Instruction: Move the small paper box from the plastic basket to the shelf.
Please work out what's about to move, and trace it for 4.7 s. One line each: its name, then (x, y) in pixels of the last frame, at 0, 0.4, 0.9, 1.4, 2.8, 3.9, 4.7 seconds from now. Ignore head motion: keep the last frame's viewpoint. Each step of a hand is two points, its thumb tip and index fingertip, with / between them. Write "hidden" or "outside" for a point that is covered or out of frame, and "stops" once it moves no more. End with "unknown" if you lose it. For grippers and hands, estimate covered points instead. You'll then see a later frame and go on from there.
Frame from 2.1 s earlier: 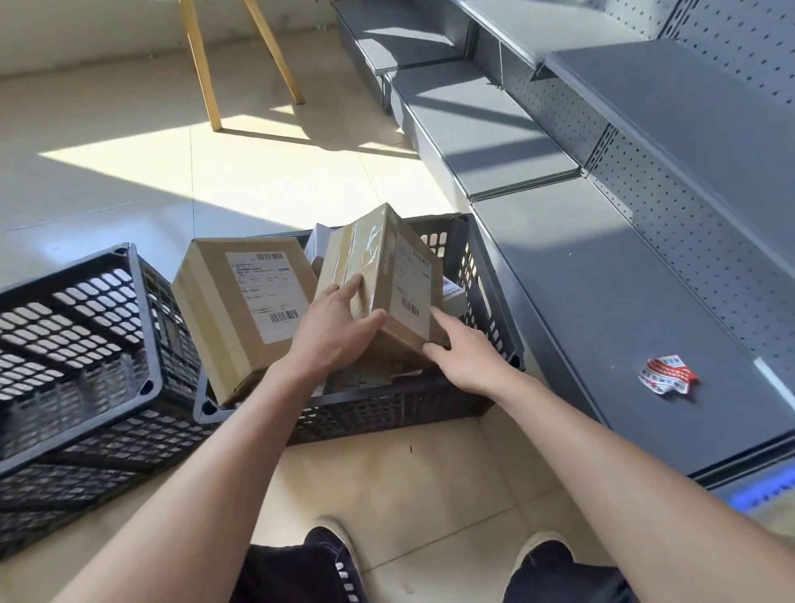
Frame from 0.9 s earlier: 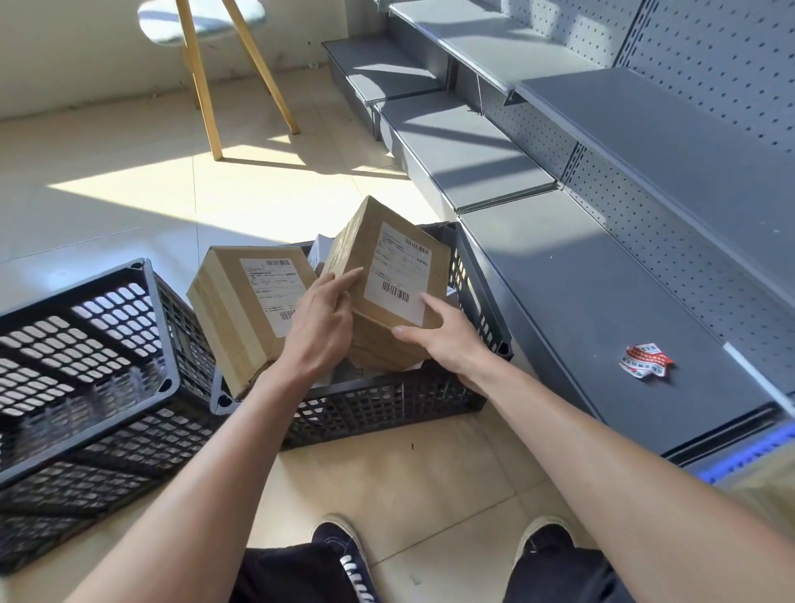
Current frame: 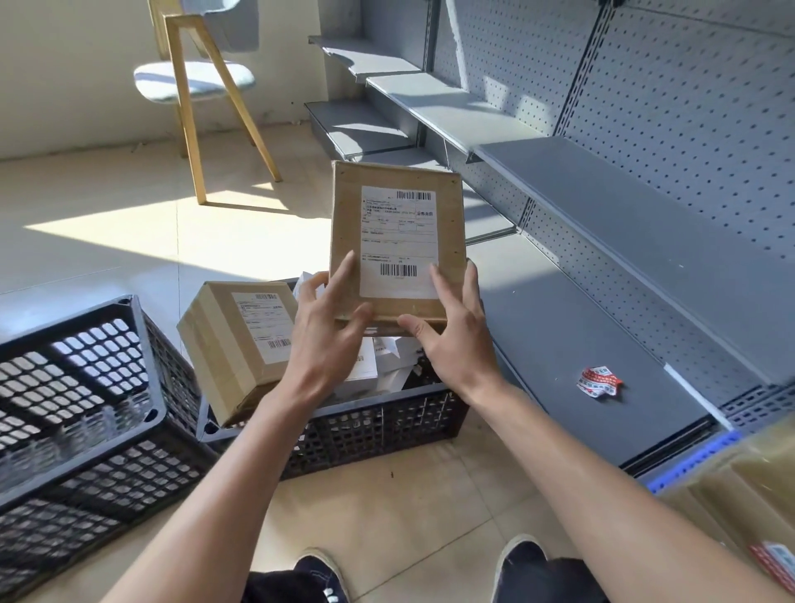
brown cardboard box with shipping label and clear tape: (397, 245) (468, 243) outside hidden hidden hidden hidden
left hand: (367, 301)/(347, 247) (414, 306)/(398, 242) (603, 365)/(604, 277) outside unknown
right hand: (399, 316)/(435, 261) (452, 324)/(496, 262) (648, 415)/(747, 334) outside unknown

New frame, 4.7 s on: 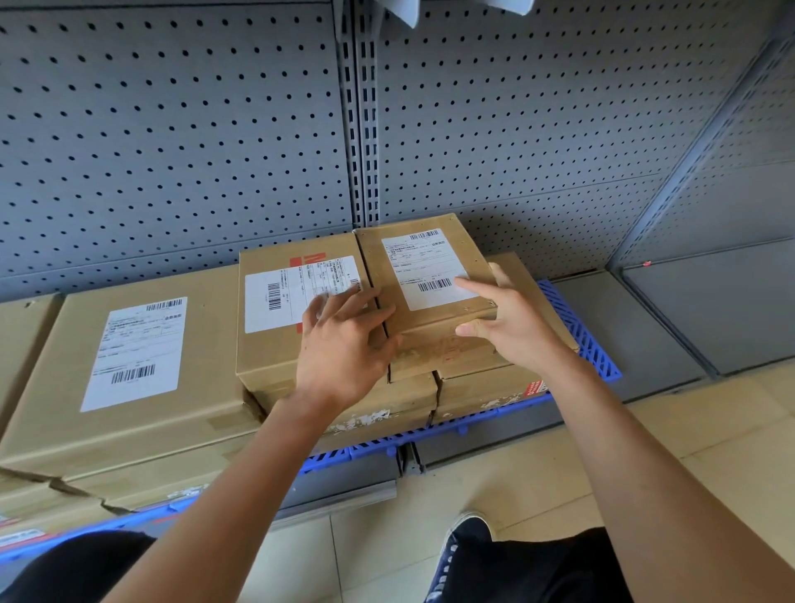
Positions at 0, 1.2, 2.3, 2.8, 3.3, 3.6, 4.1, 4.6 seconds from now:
brown cardboard box with shipping label and clear tape: (426, 286) (427, 282) (412, 304) stops
left hand: (396, 338)/(391, 310) (404, 336)/(397, 302) outside unknown
right hand: (457, 330)/(454, 275) (428, 339)/(449, 279) outside outside unknown

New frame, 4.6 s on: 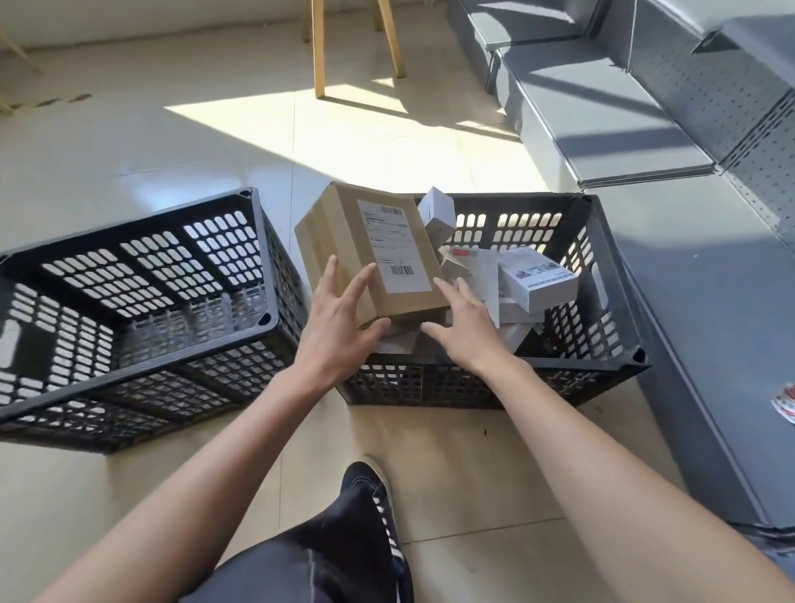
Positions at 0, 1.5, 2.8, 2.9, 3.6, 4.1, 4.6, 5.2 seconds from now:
brown cardboard box with shipping label: (373, 255) (544, 176) outside outside hidden hidden hidden hidden
left hand: (389, 318)/(371, 259) (546, 320)/(556, 198) unknown
right hand: (425, 322)/(437, 275) (590, 324)/(672, 219) unknown

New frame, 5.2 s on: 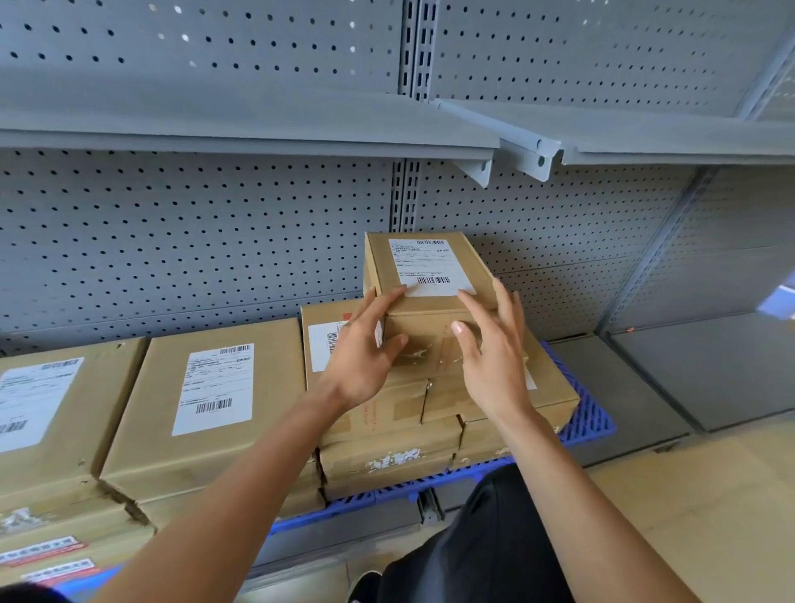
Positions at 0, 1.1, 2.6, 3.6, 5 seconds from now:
brown cardboard box with shipping label: (429, 288) (457, 287) (458, 284) (458, 284) hidden
left hand: (402, 335)/(408, 285) (431, 327)/(443, 283) (400, 340)/(401, 316) outside unknown
right hand: (458, 322)/(460, 292) (476, 328)/(485, 290) (453, 354)/(446, 310) (17, 430)/outside unknown

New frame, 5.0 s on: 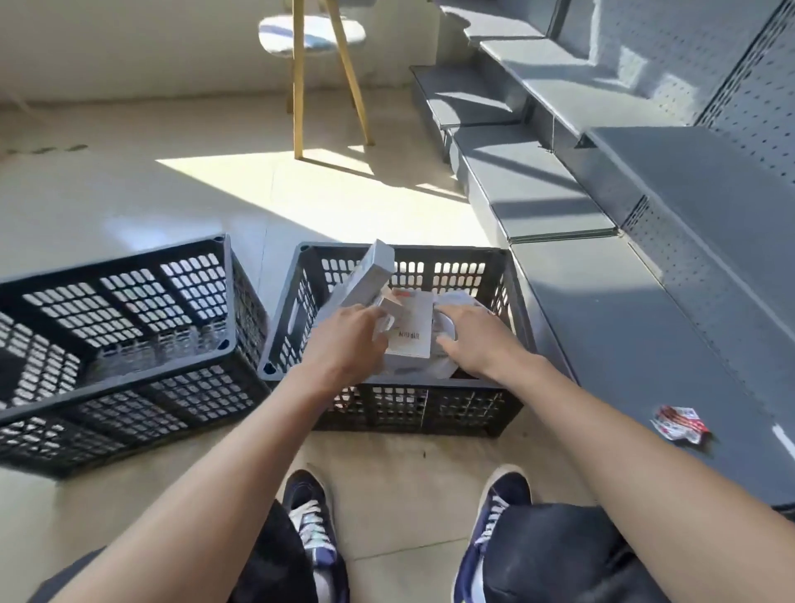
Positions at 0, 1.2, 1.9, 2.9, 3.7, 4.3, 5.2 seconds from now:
small white paper box with barcode label: hidden (374, 264) (370, 268) (361, 300) (356, 289) (357, 289) (336, 302)
small white paper box with red-marked label: hidden (382, 309) (378, 315) (403, 297) (393, 298) (400, 294) (393, 302)
left hand: (388, 328)/(386, 309) (368, 281)/(368, 254) (361, 285)/(372, 262) (340, 341)/(349, 323) (364, 304)/(357, 304) (377, 298)/(350, 295) (358, 324)/(341, 303)
right hand: (441, 335)/(434, 303) (388, 308)/(397, 301) (375, 301)/(388, 299) (424, 298)/(429, 289) (410, 312)/(414, 297) (408, 301)/(422, 286) (411, 350)/(407, 310)

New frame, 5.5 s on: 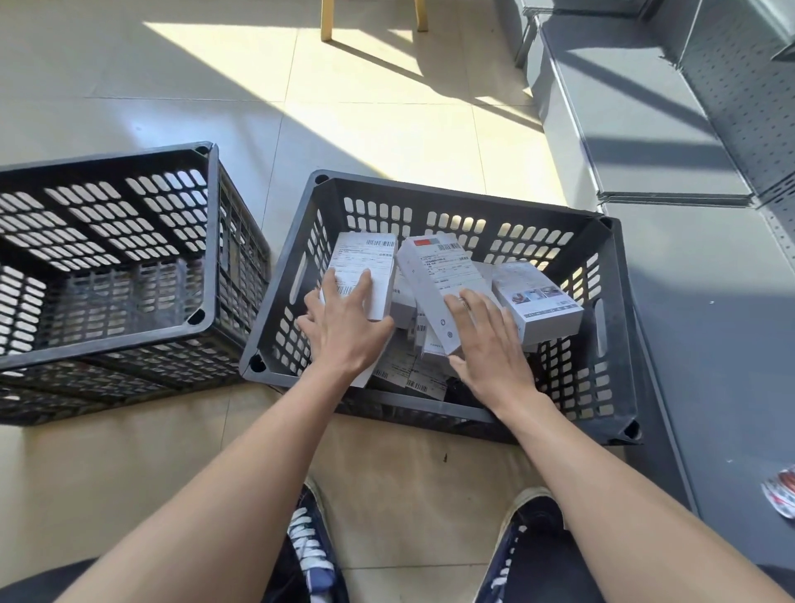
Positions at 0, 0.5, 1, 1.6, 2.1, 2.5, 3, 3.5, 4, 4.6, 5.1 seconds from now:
small white paper box with barcode label: (361, 274) (363, 275) (367, 270) (644, 343) hidden hidden hidden hidden hidden hidden hidden
small white paper box with red-marked label: (443, 286) (440, 279) (451, 272) outside hidden hidden hidden hidden hidden hidden hidden
left hand: (389, 317)/(367, 270) (388, 327)/(372, 283) (391, 319)/(381, 280) (662, 462)/(652, 371) unknown
right hand: (453, 363)/(451, 300) (424, 319)/(439, 264) (436, 315)/(449, 266) (723, 502)/outside unknown

